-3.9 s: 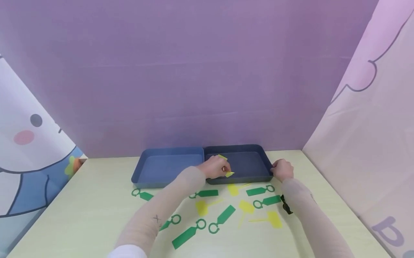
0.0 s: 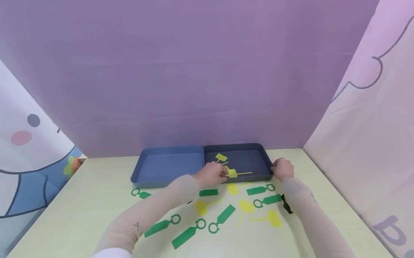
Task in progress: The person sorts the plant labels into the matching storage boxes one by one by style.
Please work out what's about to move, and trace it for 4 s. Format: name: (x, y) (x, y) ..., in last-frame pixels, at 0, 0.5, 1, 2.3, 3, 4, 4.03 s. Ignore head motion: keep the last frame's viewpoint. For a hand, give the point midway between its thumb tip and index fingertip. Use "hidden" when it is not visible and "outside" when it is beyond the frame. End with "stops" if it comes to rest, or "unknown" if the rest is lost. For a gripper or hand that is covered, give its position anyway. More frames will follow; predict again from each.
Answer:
yellow T-shaped plant label: (202, 208) (202, 208) (204, 214) (218, 206) hidden (240, 170) (240, 170)
left hand: (227, 178) (216, 199) (214, 206) (214, 204) (225, 194) (237, 169) (237, 169)

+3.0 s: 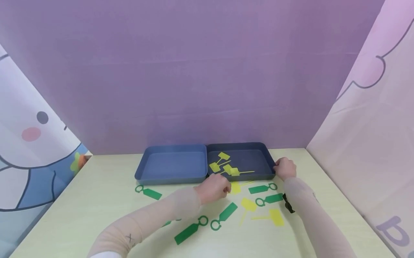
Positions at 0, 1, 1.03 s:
left hand: (227, 192) (240, 167) (240, 167)

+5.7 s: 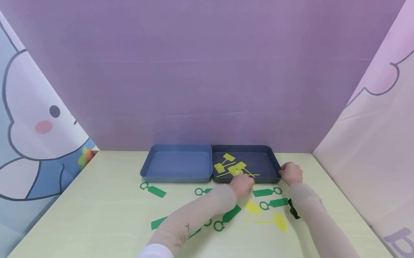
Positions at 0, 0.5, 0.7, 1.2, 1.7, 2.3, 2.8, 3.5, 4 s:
yellow T-shaped plant label: hidden hidden hidden hidden hidden (254, 191) (257, 191) (258, 190) (248, 173)
left hand: (249, 188) (250, 187) (250, 186) (249, 187) (247, 190) (245, 190) (249, 191) (251, 187) (244, 172)

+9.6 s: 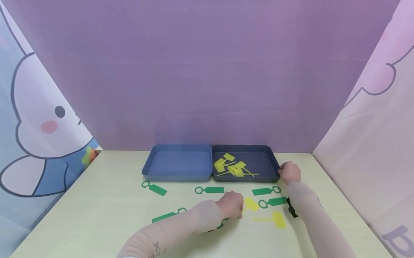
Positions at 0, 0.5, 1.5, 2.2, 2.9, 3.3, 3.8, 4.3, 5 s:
yellow T-shaped plant label: (252, 205) (254, 208) (255, 212) (249, 195) (241, 168) (234, 163) (232, 166) stops
left hand: (240, 216) (239, 216) (239, 218) (234, 201) (230, 177) (225, 171) stops

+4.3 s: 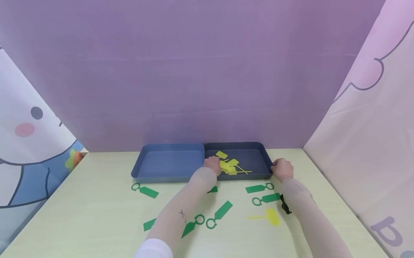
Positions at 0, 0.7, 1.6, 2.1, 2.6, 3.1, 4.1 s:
left hand: (217, 168) (217, 169) (222, 171) (234, 195) (246, 214) (258, 221) (257, 218)

